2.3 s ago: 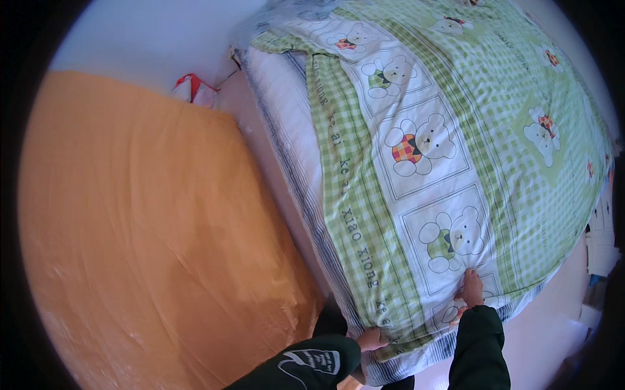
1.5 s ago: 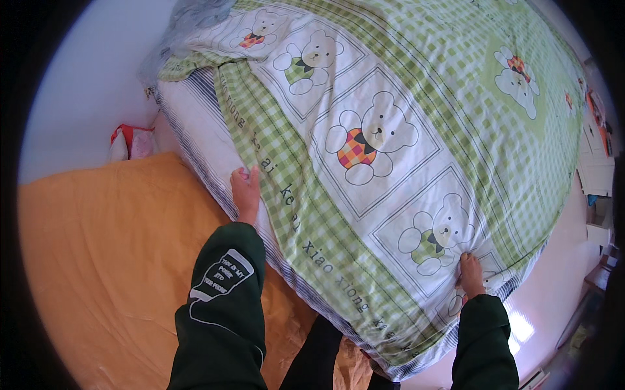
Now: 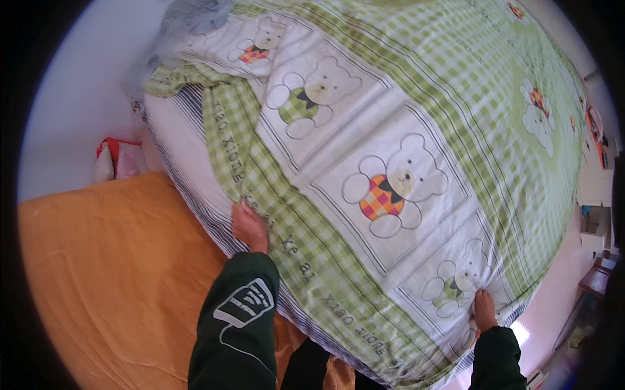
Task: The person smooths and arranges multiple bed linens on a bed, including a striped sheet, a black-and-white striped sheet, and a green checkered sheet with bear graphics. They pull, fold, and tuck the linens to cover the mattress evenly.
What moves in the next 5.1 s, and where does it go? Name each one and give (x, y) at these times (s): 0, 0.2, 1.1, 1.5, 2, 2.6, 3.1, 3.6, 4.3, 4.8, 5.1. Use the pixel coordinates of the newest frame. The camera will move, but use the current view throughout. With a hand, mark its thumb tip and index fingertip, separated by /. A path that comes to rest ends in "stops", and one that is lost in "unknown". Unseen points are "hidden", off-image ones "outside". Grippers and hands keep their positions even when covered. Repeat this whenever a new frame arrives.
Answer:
green checkered bear sheet: (430, 146) (429, 135) (397, 56) (401, 62) (382, 64) (357, 60) (300, 29) (302, 36) (285, 31) (328, 59) (356, 50)
left hand: (243, 201)/(244, 210) (246, 202)/(247, 211) (230, 157)/(233, 171) (233, 156)/(240, 163) (245, 165)/(244, 179) (213, 183)/(225, 192) (152, 101)/(152, 101) (162, 85)/(161, 78) (150, 73)/(149, 74) (152, 75)/(154, 72) (156, 98)/(162, 82)
right hand: (471, 318)/(478, 297) (472, 313)/(478, 301) (358, 255)/(366, 235) (351, 261)/(365, 232) (371, 247)/(375, 245) (394, 259)/(401, 253) (206, 161)/(212, 143) (212, 141)/(221, 120) (179, 161)/(180, 157) (223, 219)/(231, 224) (256, 227)/(253, 229)

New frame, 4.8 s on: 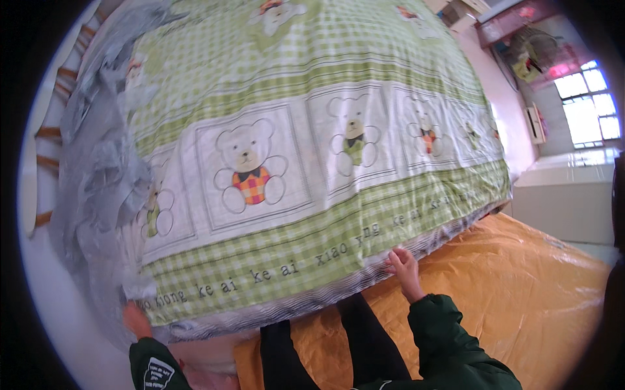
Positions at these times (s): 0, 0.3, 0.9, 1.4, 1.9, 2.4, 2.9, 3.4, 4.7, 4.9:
green checkered bear sheet: (312, 102) (310, 80) (290, 78) (279, 83) (274, 83) (274, 83) (274, 83) (274, 83) (274, 83) (266, 78)
gray translucent plastic sheet: (103, 161) (103, 161) (103, 161) (103, 161) (103, 161) (103, 161) (87, 177) (87, 150) (91, 141) (92, 144)
left hand: (135, 308)/(132, 305) (180, 312)/(164, 296) (189, 312)/(190, 308) (198, 316)/(199, 313) (168, 263)/(160, 248) (183, 239)/(170, 222) (166, 198)/(160, 193) (125, 167)/(120, 165) (120, 133)/(116, 135) (125, 142)/(122, 147)
right hand: (390, 254)/(391, 252) (395, 234)/(393, 239) (414, 233)/(412, 228) (404, 245)/(410, 253) (274, 226)/(278, 202) (287, 232)/(282, 207) (285, 234)/(281, 207) (283, 232)/(281, 214) (285, 227)/(283, 220) (284, 222)/(283, 218)

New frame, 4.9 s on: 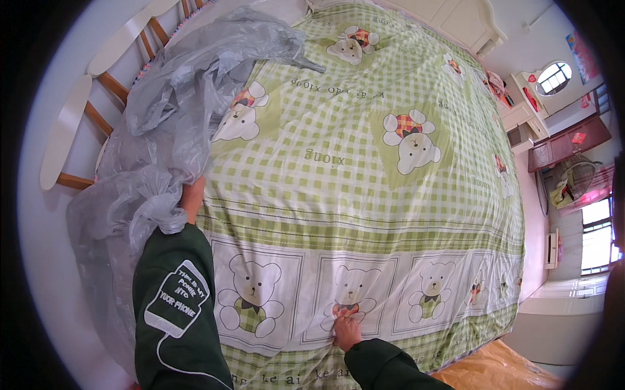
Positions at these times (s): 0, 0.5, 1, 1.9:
gray translucent plastic sheet: (161, 156) (167, 159) (162, 161) (161, 172)
left hand: (201, 177)/(193, 177) (223, 200)/(217, 184) (207, 251)/(197, 237) (214, 226)/(206, 218)
right hand: (340, 327)/(341, 324) (338, 326)/(339, 324) (338, 327)/(340, 323) (341, 340)/(347, 326)

